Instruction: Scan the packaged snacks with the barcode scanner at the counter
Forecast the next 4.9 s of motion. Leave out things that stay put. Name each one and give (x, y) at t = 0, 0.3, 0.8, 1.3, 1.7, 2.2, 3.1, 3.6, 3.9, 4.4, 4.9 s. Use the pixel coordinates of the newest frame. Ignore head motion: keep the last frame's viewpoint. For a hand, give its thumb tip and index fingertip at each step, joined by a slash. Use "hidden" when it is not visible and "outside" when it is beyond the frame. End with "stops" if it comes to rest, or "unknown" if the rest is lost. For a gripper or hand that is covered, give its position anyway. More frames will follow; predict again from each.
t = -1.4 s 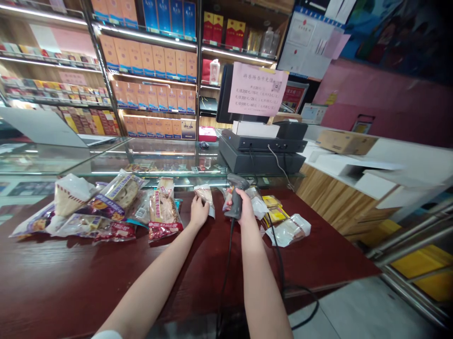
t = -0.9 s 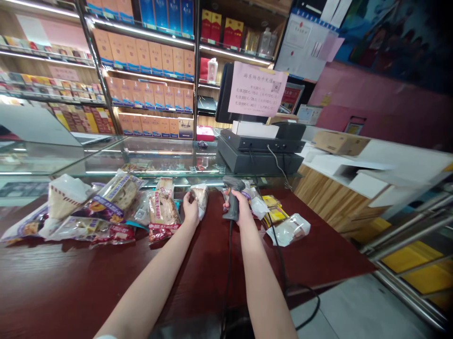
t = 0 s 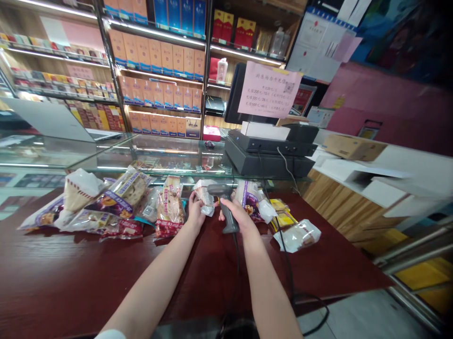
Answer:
gray handheld barcode scanner: (226, 204) (227, 205) (228, 204) (227, 205) (235, 198) (233, 198) (254, 195) (248, 199) (245, 200) (237, 203) (238, 204)
white-wrapped sandwich cake: (205, 198) (204, 198) (205, 198) (204, 198) (201, 184) (152, 174) (155, 185) (154, 188) (154, 193) stops
purple and clear snack bag: (248, 197) (248, 197) (248, 197) (248, 197) (248, 197) (248, 197) (248, 197) (238, 201) (232, 202) (222, 203) (218, 200)
left hand: (204, 204)/(195, 190) (204, 204)/(194, 190) (204, 205)/(194, 190) (203, 205)/(194, 191) (203, 193)/(196, 178) (160, 182)/(165, 159) (170, 194)/(160, 180) (177, 198)/(178, 189) (189, 205)/(194, 200) (198, 219)/(205, 208) (199, 214)/(199, 200)
right hand: (220, 198)/(220, 201) (219, 199)/(220, 201) (220, 198)/(222, 200) (219, 198)/(221, 199) (231, 193)/(231, 194) (230, 193)/(229, 195) (250, 192)/(250, 190) (244, 197)/(245, 197) (240, 197)/(240, 197) (233, 200)/(232, 198) (233, 201)/(232, 199)

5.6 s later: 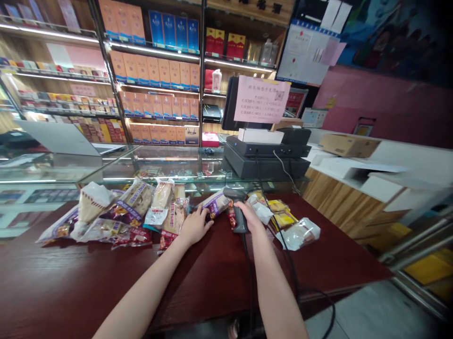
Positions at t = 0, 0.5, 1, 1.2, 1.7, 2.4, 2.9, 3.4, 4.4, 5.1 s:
gray handheld barcode scanner: (238, 206) (239, 203) (237, 201) (231, 203) (224, 206) (228, 205) (234, 201) (247, 202) hidden (228, 206)
purple and clear snack bag: (214, 204) (213, 209) (184, 180) (180, 182) (182, 184) (160, 179) (138, 190) (130, 196) (142, 219) (142, 219)
red and clear snack bag: (232, 215) (232, 215) (232, 215) (232, 215) (232, 215) (232, 215) (232, 215) (232, 215) (198, 216) (178, 197)
left hand: (211, 221)/(208, 213) (212, 221)/(204, 213) (187, 200)/(173, 187) (181, 202)/(169, 188) (182, 203)/(172, 189) (170, 199)/(159, 185) (168, 199)/(164, 185) (169, 201)/(163, 185) (213, 223)/(204, 212) (171, 194)/(180, 188)
right hand: (234, 204)/(231, 203) (236, 201)/(236, 199) (235, 198)/(234, 195) (227, 201)/(226, 198) (218, 204)/(218, 203) (223, 201)/(221, 202) (230, 198)/(229, 199) (243, 198)/(244, 198) unknown

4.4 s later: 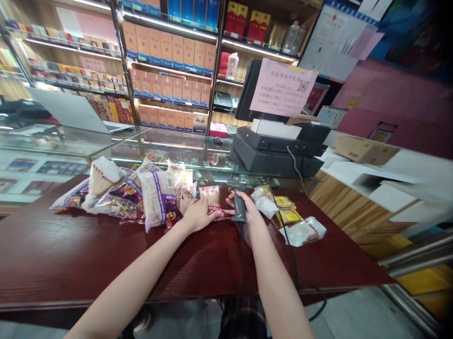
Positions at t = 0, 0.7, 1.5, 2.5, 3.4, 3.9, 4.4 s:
gray handheld barcode scanner: hidden (237, 196) (234, 196) (237, 194) (240, 193) (272, 188) (307, 208)
red and clear snack bag: (212, 201) (195, 179) (190, 179) (176, 158) (149, 165) (149, 173) (149, 173)
left hand: (220, 211)/(210, 200) (182, 178)/(190, 173) (173, 181)/(186, 176) (177, 172)/(168, 160) (157, 171)/(153, 165) (186, 184)/(189, 172) (209, 202)/(216, 198)

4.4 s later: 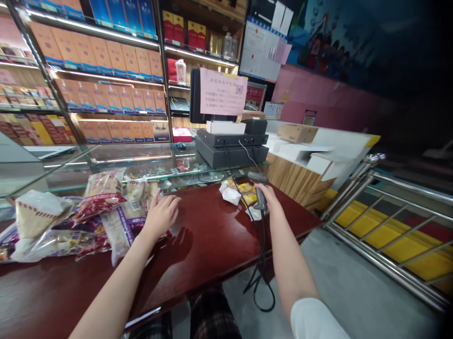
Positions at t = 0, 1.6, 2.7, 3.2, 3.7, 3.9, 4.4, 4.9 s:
gray handheld barcode scanner: (260, 188) (237, 196) (190, 191) (187, 198) (188, 200) (185, 201) (182, 204) (182, 204)
white-wrapped sandwich cake: (229, 192) (209, 203) (151, 179) (135, 191) stops
left hand: (176, 206)/(183, 201) (213, 216)/(207, 213) (136, 188)/(144, 185) (121, 192)/(132, 184) (123, 194)/(132, 185) stops
right hand: (256, 184)/(255, 186) (234, 191)/(234, 195) (187, 187)/(184, 189) (182, 194)/(180, 194) (184, 196)/(179, 198) (182, 198)/(177, 198) (176, 203)/(172, 209) (176, 203)/(172, 208)

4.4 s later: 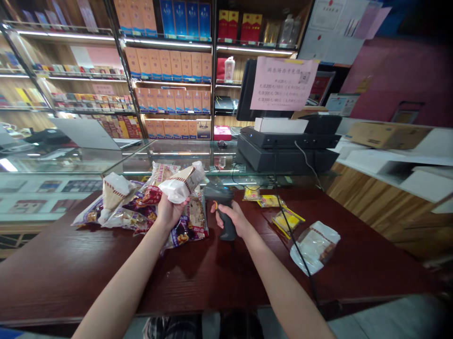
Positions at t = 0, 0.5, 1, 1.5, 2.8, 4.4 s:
gray handheld barcode scanner: (224, 208) (224, 208) (223, 209) (227, 206) (233, 202) (284, 197)
purple and clear snack bag: (178, 233) (178, 233) (178, 233) (178, 233) (178, 246) (191, 246)
white-wrapped sandwich cake: (183, 183) (182, 183) (182, 183) hidden (136, 182) (136, 182)
right hand: (218, 205)/(213, 211) (218, 205)/(214, 210) (217, 207)/(215, 213) (223, 201)/(219, 201) (229, 197)/(226, 197) (283, 191)/(282, 192)

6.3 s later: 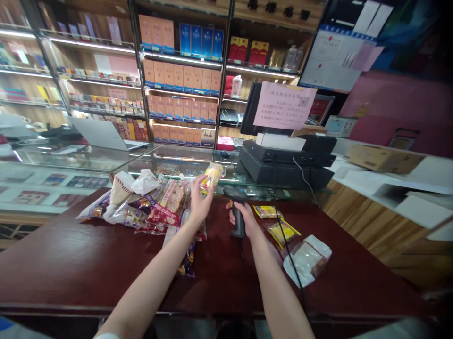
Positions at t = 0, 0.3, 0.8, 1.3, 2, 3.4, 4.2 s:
gray handheld barcode scanner: (238, 208) (239, 208) (249, 205) (323, 240) (286, 226) (283, 228) (265, 224)
small yellow-edged pastry packet: (211, 177) (176, 170) (167, 185) stops
white-wrapped brown cake: (308, 261) (308, 261) (308, 261) (308, 261) (270, 250) (229, 210) (221, 211)
left hand: (212, 187)/(208, 178) (179, 179)/(179, 173) (195, 205)/(196, 193) (204, 226)/(205, 217) (275, 254)/(268, 236) (224, 206)/(229, 206) (219, 205)/(226, 204)
right hand: (234, 203)/(232, 204) (236, 202)/(235, 204) (248, 199)/(245, 200) (321, 230)/(314, 230) (290, 216)/(279, 220) (281, 223)/(279, 224) (263, 219)/(256, 217)

